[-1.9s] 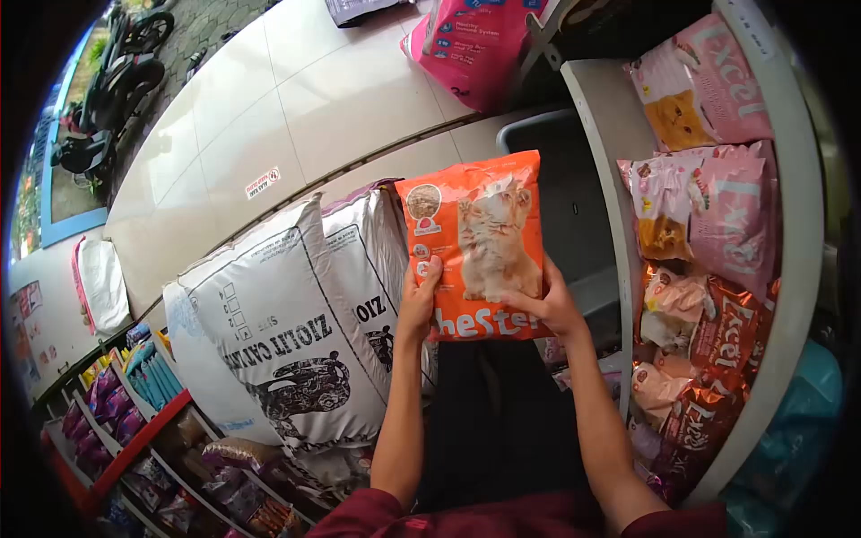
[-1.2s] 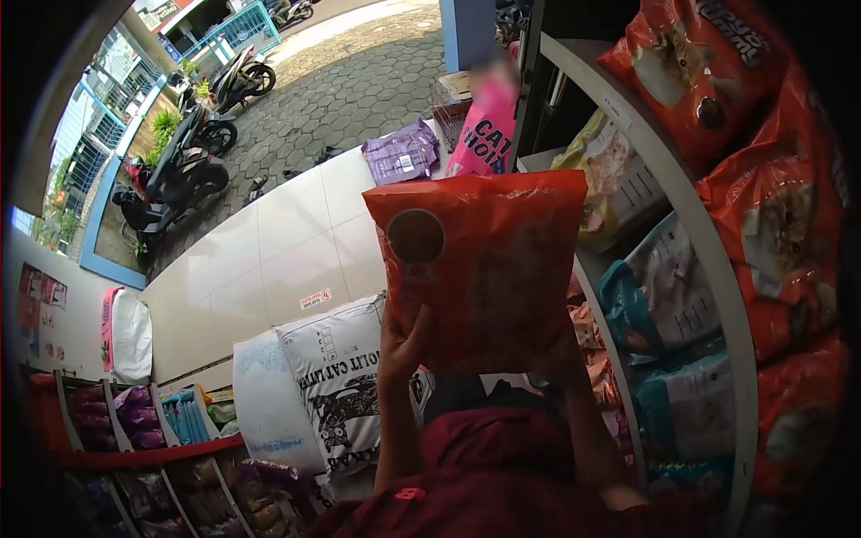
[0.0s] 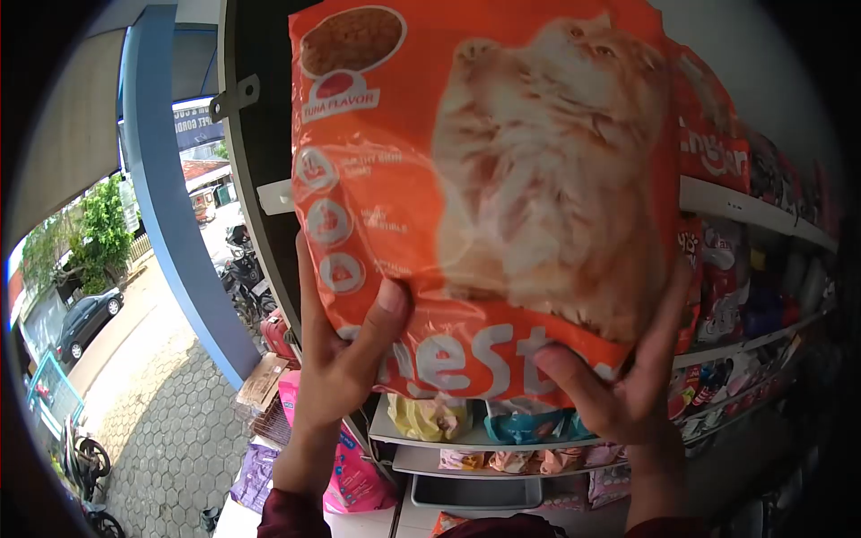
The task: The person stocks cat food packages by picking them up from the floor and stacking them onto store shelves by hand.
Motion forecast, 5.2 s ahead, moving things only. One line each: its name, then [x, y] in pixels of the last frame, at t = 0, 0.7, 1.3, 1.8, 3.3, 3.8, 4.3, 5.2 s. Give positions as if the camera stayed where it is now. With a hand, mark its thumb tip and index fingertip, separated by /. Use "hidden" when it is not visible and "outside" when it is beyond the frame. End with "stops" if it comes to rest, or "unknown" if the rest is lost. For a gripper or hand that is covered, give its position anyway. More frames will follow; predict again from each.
orange Chester cat food bag: [484, 208] [541, 90] stops
orange Chester cat food bag: [451, 525] [451, 525] [451, 525] [451, 525] [451, 525] [453, 535] outside outside
left hand: [391, 287]/[335, 226] [496, 71]/[486, 80] [508, 78]/[490, 99] [481, 46]/[457, 57] outside outside outside outside
right hand: [545, 363]/[654, 216] [548, 72]/[548, 65] [547, 85]/[553, 80] [551, 65]/[556, 50] [475, 518]/[468, 514] [468, 534]/[467, 522] [471, 536]/[470, 531] [495, 535]/[481, 520]

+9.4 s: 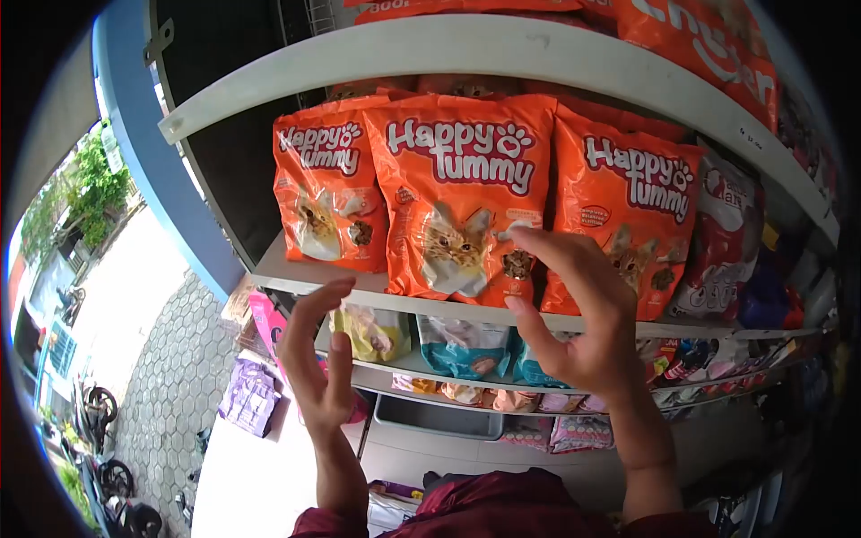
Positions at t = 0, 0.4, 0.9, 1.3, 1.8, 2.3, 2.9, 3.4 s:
left hand: [346, 335]/[340, 291] [544, 387]/[516, 357] [583, 415]/[563, 393] [531, 445]/[514, 422] [537, 472]/[517, 453] [645, 460]/[624, 449] [675, 449]/[663, 438] [683, 467]/[672, 459]
right hand: [527, 301]/[525, 242] [633, 364]/[638, 321] [636, 382]/[635, 347] [602, 402]/[599, 368] [605, 421]/[602, 388] [671, 418]/[668, 390] [693, 412]/[692, 382] [697, 419]/[695, 394]

